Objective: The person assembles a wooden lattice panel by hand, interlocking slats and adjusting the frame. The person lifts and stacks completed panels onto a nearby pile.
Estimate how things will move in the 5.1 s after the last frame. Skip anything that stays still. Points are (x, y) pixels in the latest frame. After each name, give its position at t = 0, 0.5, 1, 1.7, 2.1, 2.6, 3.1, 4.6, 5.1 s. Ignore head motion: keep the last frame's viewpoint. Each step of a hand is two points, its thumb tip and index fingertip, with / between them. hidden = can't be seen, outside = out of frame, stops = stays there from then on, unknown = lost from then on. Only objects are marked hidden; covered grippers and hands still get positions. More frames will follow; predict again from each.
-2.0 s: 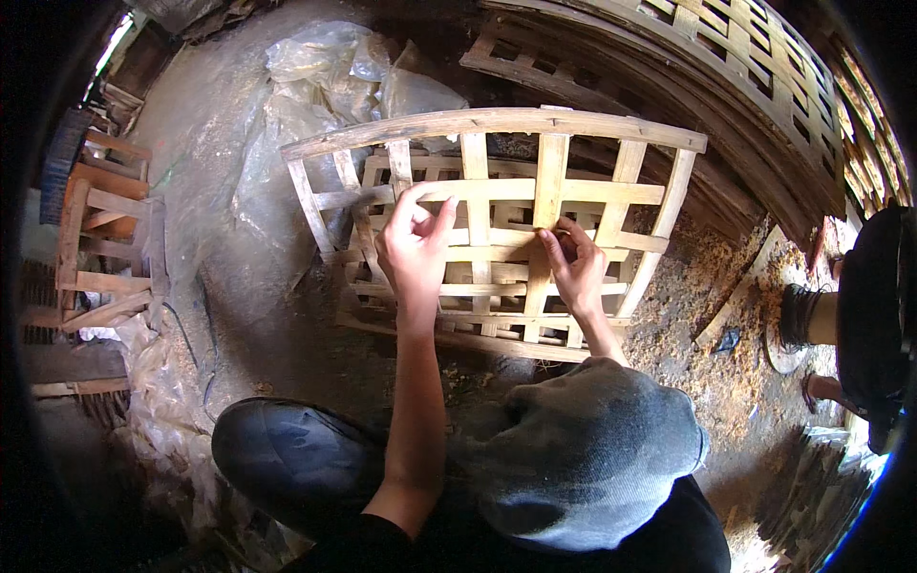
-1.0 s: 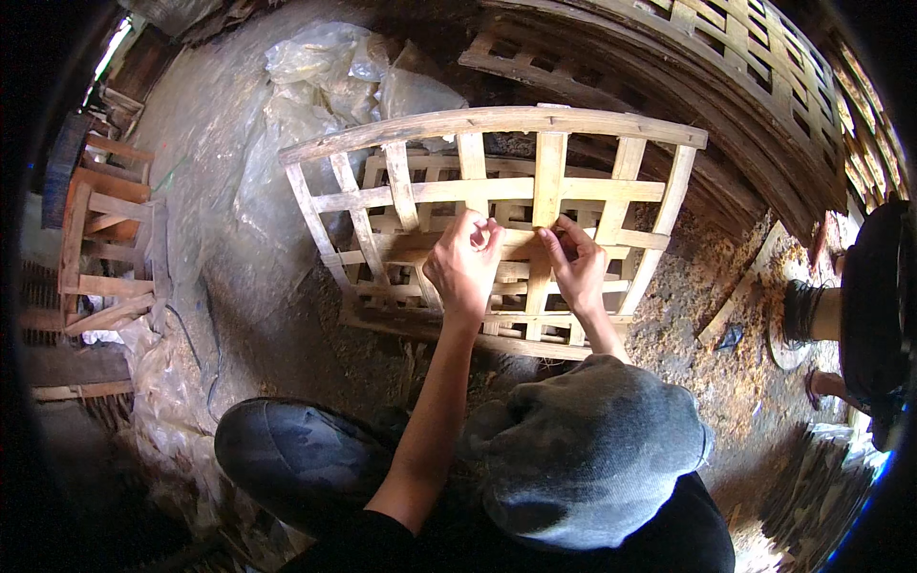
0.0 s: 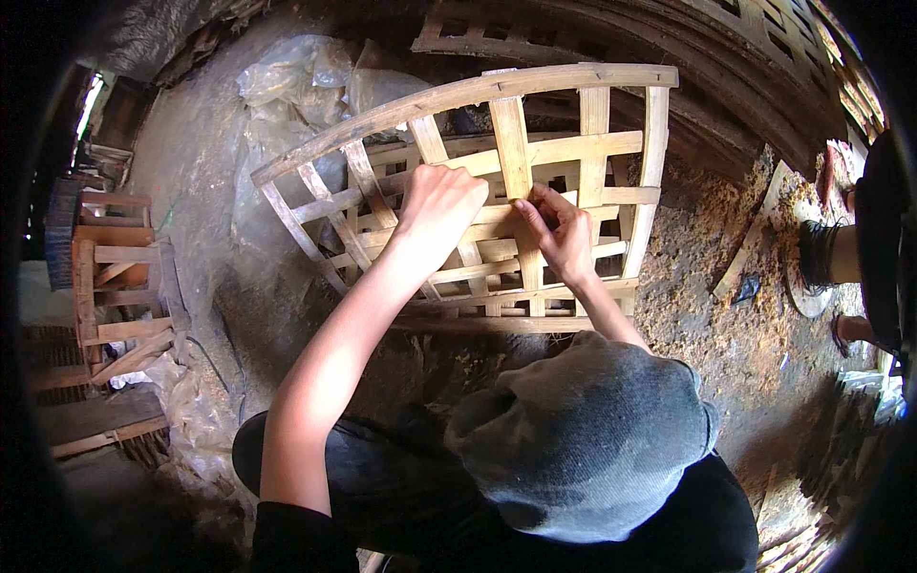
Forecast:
pale open-weave bamboo lattice panel: (480, 215) (488, 211) (498, 212) (477, 214) (475, 214) (446, 221) (402, 232) (394, 243) (379, 256)
left hand: (461, 202)/(454, 203) (465, 204)/(460, 204) (456, 213)/(465, 196) (444, 196)/(435, 191) (455, 206)/(459, 198) (404, 140)/(408, 171) (351, 285)/(347, 279) (346, 281)/(305, 287) (348, 258)/(328, 253)
right hand: (519, 206)/(531, 191) (522, 207)/(531, 187) (517, 207)/(529, 189) (525, 205)/(532, 193) (525, 207)/(532, 190) (532, 204)/(540, 186) (547, 194)/(552, 178) (551, 192)/(555, 180) (541, 173)/(555, 177)

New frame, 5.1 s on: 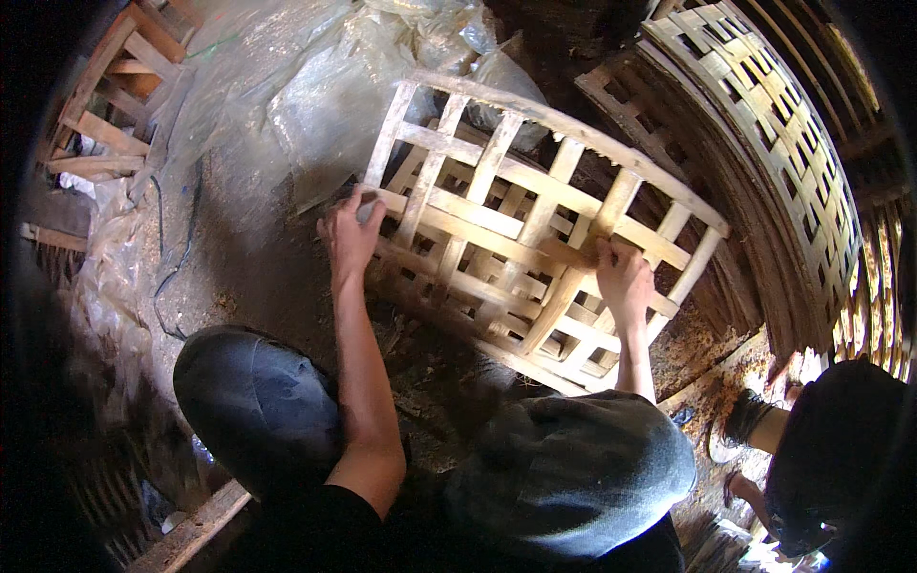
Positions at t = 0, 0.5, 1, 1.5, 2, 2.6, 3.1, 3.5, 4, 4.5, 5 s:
pale open-weave bamboo lattice panel: (527, 235) (497, 260) (509, 257) (506, 338) stops
bamboo lattice panel with brown frame: (774, 136) (774, 136) (774, 136) (774, 136) (772, 129) (779, 128) (769, 121) (674, 131) (559, 196) (551, 202) (545, 214)
left hand: (385, 204)/(363, 186) (366, 220)/(348, 204) (391, 214)/(387, 200) (387, 222)/(393, 217) (392, 234)/(395, 226) (407, 244)/(405, 230) (407, 234)/(404, 224) (473, 188)/(479, 164) (441, 170)/(437, 142) (494, 54)/(492, 54) (522, 89)/(514, 77)
right hand: (604, 243)/(608, 251) (557, 262)/(564, 271) (602, 248)/(605, 247) (810, 216)/(815, 222) (798, 218)/(830, 236) (804, 229)/(832, 247) (792, 239)/(827, 265) (708, 277)/(738, 300) (590, 310)/(624, 331) (581, 325)/(612, 334) (571, 322)/(602, 327)

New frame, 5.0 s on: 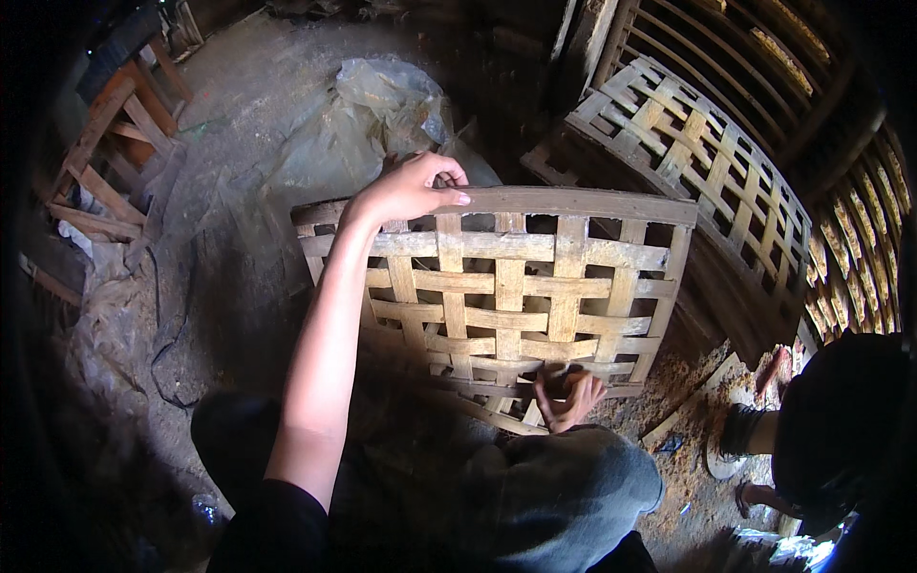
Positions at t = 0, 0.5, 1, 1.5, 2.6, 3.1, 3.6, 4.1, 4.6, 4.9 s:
bamboo lattice panel with brown frame: (502, 298) (479, 288) (454, 287) (462, 294) (465, 299) stops
left hand: (466, 205)/(460, 191) (496, 215)/(488, 198) (492, 206)/(491, 197) (507, 226)/(501, 207) (514, 228)/(508, 210) (513, 229)/(507, 210) (512, 229)/(507, 208) (512, 228)/(506, 208) (509, 228)/(503, 208) (505, 221)/(501, 200)
right hand: (538, 382)/(565, 382) (538, 381)/(547, 369) (460, 217)/(464, 198) (451, 280)/(462, 273) (380, 383)/(383, 375) (388, 330)/(384, 335) (399, 314)/(395, 311) (365, 337)/(366, 337) (354, 384)/(367, 362) (362, 407)/(370, 383)

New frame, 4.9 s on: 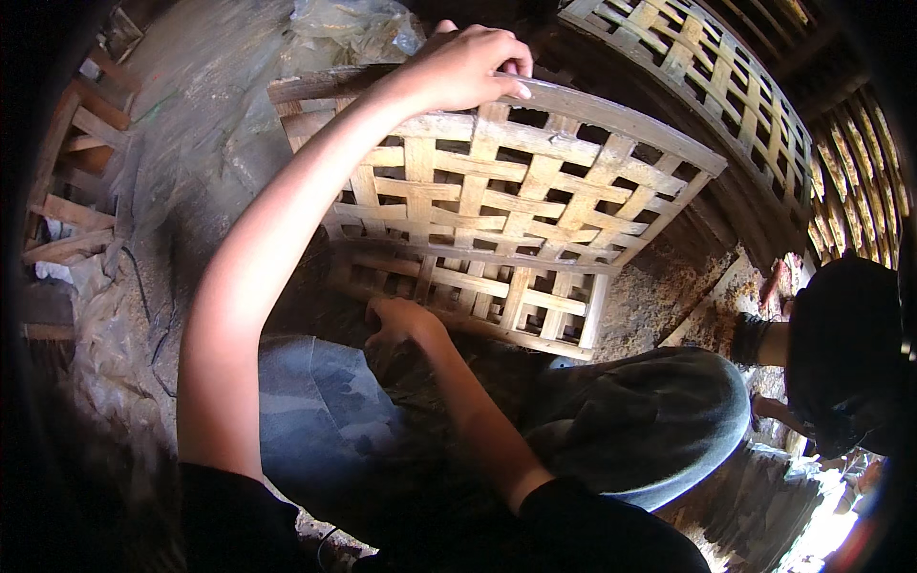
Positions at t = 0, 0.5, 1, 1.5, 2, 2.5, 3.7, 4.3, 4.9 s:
bamboo lattice panel with brown frame: (487, 186) (549, 177) (599, 189) (585, 197) (530, 214) (504, 221) (460, 285) stops
bamboo lattice panel with grey frame: (709, 72) (709, 72) (709, 72) (709, 72) (709, 72) (709, 72) (709, 72) (707, 80) (678, 73)
left hand: (524, 91)/(515, 73) (517, 94)/(509, 75) (508, 93)/(505, 73) (506, 97)/(506, 76) (494, 100)/(494, 86) (495, 128)/(501, 120) (400, 112)/(404, 114) (377, 132)/(383, 132) outside
right hand: (368, 344)/(372, 315) (516, 217)/(516, 218) (591, 210)/(597, 207) (570, 206)/(587, 204) (572, 218)/(566, 232) (563, 230)/(560, 249) (724, 43)/(729, 44) (739, 122)/(754, 142) (734, 126)/(754, 132)

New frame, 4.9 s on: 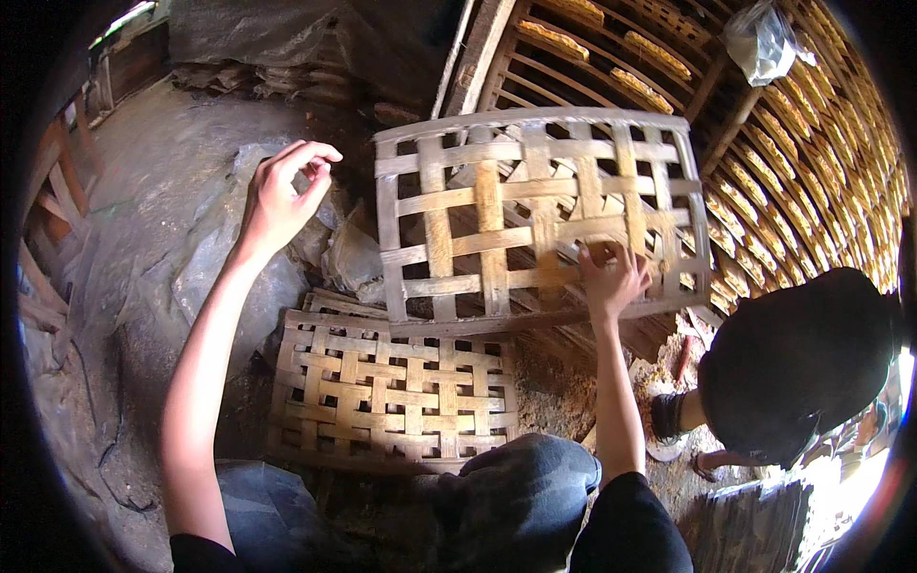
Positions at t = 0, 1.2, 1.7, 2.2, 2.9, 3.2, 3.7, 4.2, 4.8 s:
bamboo lattice panel with grey frame: (542, 218) (423, 317) (409, 329) (403, 324) (390, 349) (395, 354) (402, 366) (416, 373) (423, 377)
left hand: (323, 171)/(331, 157) (366, 235)/(369, 219) (361, 250)/(363, 235) (344, 247)/(361, 215) (318, 278)/(326, 270) (322, 282)/(332, 279) (325, 295)/(333, 291) (330, 304)/(346, 296) (323, 303)/(336, 297)
right hand: (586, 253)/(606, 249) (461, 371)/(469, 365) (445, 442)/(442, 435) (471, 407)/(463, 396) (468, 383)/(472, 350) (470, 396)/(473, 363) (472, 403)/(471, 378) (475, 409)/(468, 384) (465, 412)/(464, 383)

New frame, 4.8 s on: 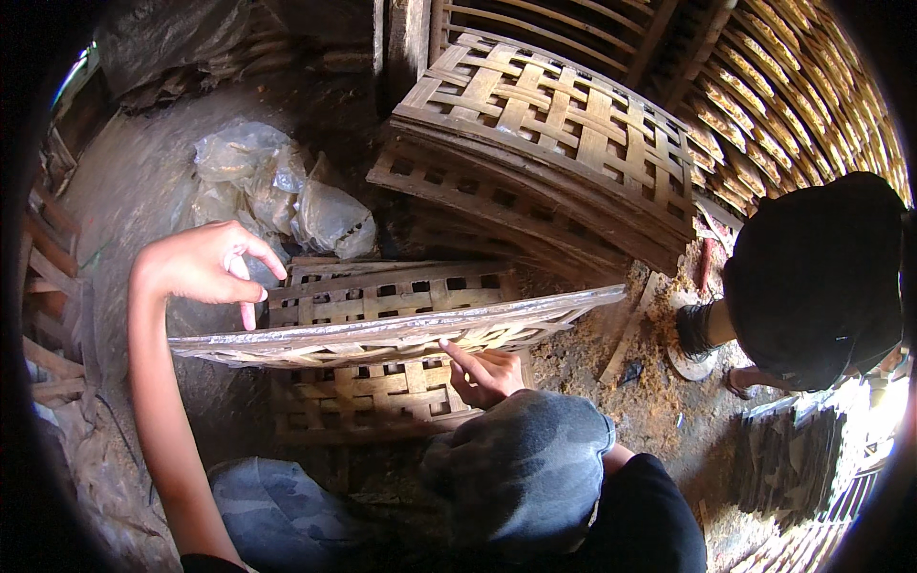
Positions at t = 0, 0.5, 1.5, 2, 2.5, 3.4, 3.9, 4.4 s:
bamboo lattice panel with grey frame: (401, 338) (399, 337) (360, 312) (365, 311) stops
left hand: (256, 294)/(275, 279) (239, 285)/(245, 282) (278, 292)/(291, 247) (259, 288)/(282, 241) (252, 271)/(277, 248) (255, 271)/(280, 241) (254, 268)/(281, 240) (258, 260)/(281, 235)
right hand: (458, 367)/(446, 338) (461, 363)/(446, 337) (472, 334)/(470, 319) (483, 288)/(475, 281) (473, 347)/(447, 339) (472, 287)/(467, 279) (470, 279)/(462, 262) (480, 286)/(474, 283)

